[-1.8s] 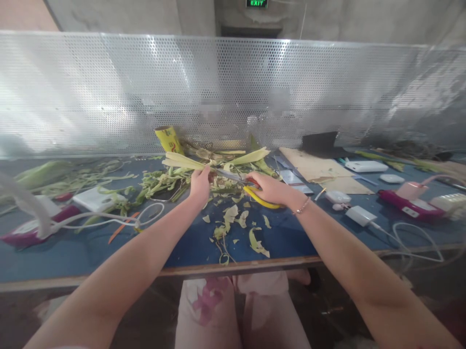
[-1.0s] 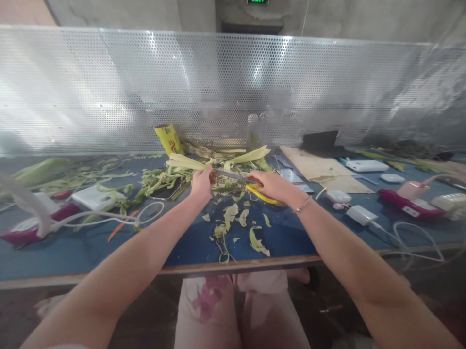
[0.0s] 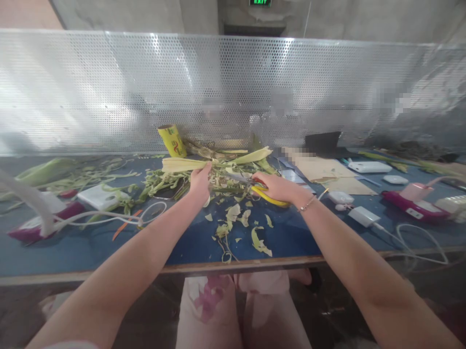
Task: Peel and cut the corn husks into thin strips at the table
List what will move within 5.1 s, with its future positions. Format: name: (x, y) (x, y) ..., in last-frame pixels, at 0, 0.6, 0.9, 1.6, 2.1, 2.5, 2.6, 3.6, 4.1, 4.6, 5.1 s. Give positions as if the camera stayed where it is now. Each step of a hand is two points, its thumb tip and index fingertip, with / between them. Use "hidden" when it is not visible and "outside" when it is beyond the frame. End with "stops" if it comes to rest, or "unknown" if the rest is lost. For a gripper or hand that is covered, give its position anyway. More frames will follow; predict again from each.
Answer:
scissors with yellow and red handles: (258, 188) (256, 187) (255, 187) (260, 187) (263, 186) (281, 189) (289, 190) stops
pale green corn husk: (185, 165) (193, 164) (193, 164) (191, 160) (210, 150) (255, 163) (256, 162) (242, 162) (253, 167) (255, 173) (256, 172)
left hand: (213, 162)/(210, 167) (222, 164)/(219, 168) (223, 164)/(219, 168) (218, 164)/(216, 169) (226, 168)/(224, 171) (242, 186)/(238, 187) (242, 187)/(239, 187) (235, 175)/(236, 180) (242, 183)/(243, 180) (245, 183)/(243, 174) (246, 183)/(243, 180)
right hand: (253, 193)/(251, 182) (251, 192)/(249, 182) (251, 191)/(249, 182) (260, 191)/(258, 183) (263, 184)/(266, 181) (246, 176)/(243, 174) (246, 175)/(245, 174) (244, 173)/(247, 175) (255, 168)/(248, 169) (247, 176)/(241, 176) (246, 175)/(242, 174)

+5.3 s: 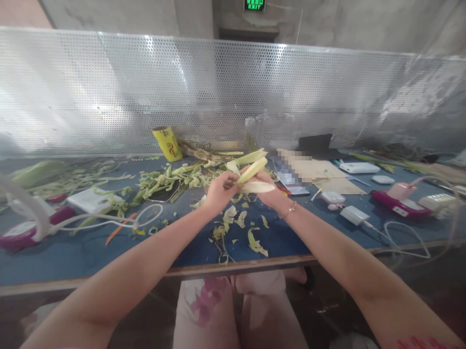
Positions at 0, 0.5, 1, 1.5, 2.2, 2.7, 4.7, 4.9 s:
pale green corn husk: (250, 176) (247, 174) (240, 175) (244, 176) (237, 167) (240, 177) (230, 183) (229, 173)
left hand: (242, 185)/(238, 183) (233, 179)/(235, 184) (229, 177)/(230, 181) (235, 188)/(240, 183) (231, 174)/(232, 179) (231, 177)/(232, 177) unknown
right hand: (245, 177)/(240, 175) (244, 174)/(243, 171) (243, 179)/(239, 178) (242, 178)/(242, 179) (244, 174)/(244, 175) (240, 177)/(241, 178) (254, 165)/(254, 163) (247, 178)/(247, 168)

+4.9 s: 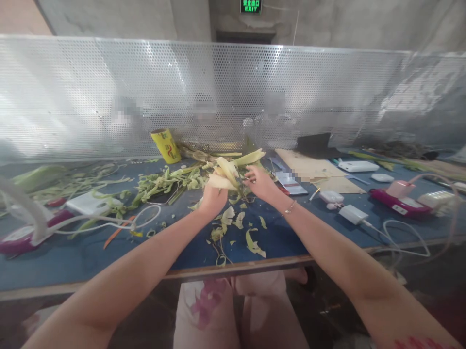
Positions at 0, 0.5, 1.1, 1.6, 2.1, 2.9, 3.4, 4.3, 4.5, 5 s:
pale green corn husk: (226, 174) (225, 185) (236, 187) (230, 181) (227, 178) (231, 179) (234, 177) (227, 179) (225, 173) (249, 162)
left hand: (229, 182)/(234, 178) (231, 183)/(232, 184) (234, 185)/(237, 183) (228, 178)/(226, 176) (229, 180)/(228, 178) (230, 179)/(229, 177) (226, 177)/(227, 175) (230, 174)/(223, 174) (229, 173)/(224, 174) (239, 186)/(239, 182)
right hand: (245, 179)/(244, 169) (235, 187)/(237, 183) (238, 185)/(242, 186) (242, 181)/(246, 185) (235, 185)/(234, 185) (238, 188)/(238, 189) (241, 188)/(247, 189) (247, 181)/(250, 182) (246, 176)/(250, 176) (249, 167)/(253, 170)

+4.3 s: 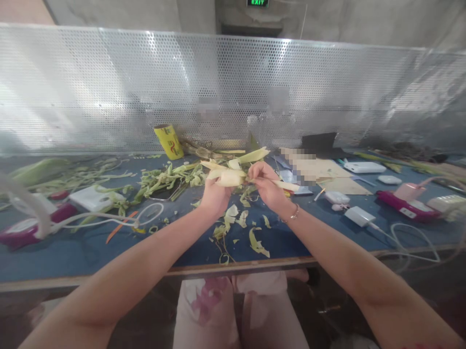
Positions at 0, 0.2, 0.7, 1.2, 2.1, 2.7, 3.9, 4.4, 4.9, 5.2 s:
pale green corn husk: (232, 176) (230, 170) (255, 159) (257, 158) (250, 157) (243, 167) (236, 166) (235, 167) (233, 168) (239, 170)
left hand: (235, 171)/(228, 171) (234, 170)/(228, 171) (244, 183)/(243, 180) (247, 184)/(240, 183) (245, 182)/(245, 186) (239, 178)/(239, 177) (227, 167)/(226, 174) (226, 167)/(225, 174) (225, 167)/(224, 174) (233, 173)/(228, 173)
right hand: (253, 179)/(255, 180) (251, 174)/(255, 174) (254, 165)/(259, 168) (255, 166)/(258, 166) unknown

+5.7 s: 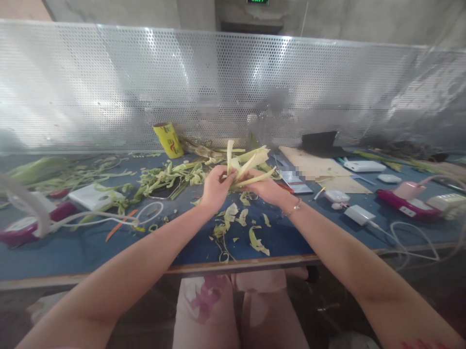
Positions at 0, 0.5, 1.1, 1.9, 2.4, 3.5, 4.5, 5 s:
pale green corn husk: (242, 171) (243, 170) (233, 172) (232, 176) (231, 175) (237, 173) (234, 172) (240, 168)
left hand: (234, 175)/(235, 172) (236, 177)/(238, 175) (227, 167)/(226, 169) (219, 163)/(217, 166) (219, 163)/(219, 164) (231, 170)/(234, 174) (237, 172)/(224, 170) (237, 172)/(231, 172)
right hand: (240, 186)/(238, 184) (238, 177)/(236, 178) (242, 176)/(239, 180) (246, 175)/(241, 180) (247, 173)/(243, 177) (240, 178)/(233, 176) (241, 172)/(237, 173) (240, 171)/(239, 177)

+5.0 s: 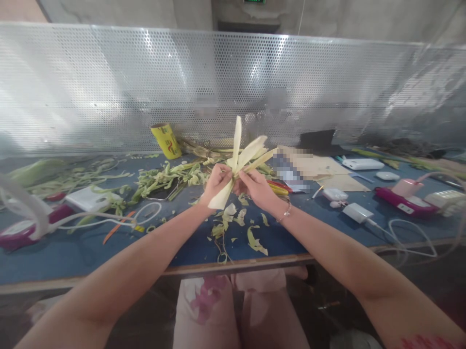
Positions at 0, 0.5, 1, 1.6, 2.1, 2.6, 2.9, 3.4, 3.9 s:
pale green corn husk: (237, 168) (244, 169) (231, 174) (248, 165) (235, 171) (237, 170) (234, 172) (229, 167) (227, 167)
left hand: (235, 172)/(229, 173) (242, 180)/(237, 174) (240, 177)/(231, 175) (237, 182)/(237, 172) (232, 172)/(233, 175) (232, 172)/(232, 176) (229, 173)/(229, 179) (224, 172)/(223, 177) (225, 172)/(222, 177)
right hand: (238, 171)/(236, 177) (242, 170)/(241, 176) (236, 172)/(238, 174) (243, 167)/(243, 173) (238, 169)/(235, 174) (235, 171)/(235, 175) (233, 176)/(246, 191) (232, 184)/(224, 173) (228, 190)/(229, 172)

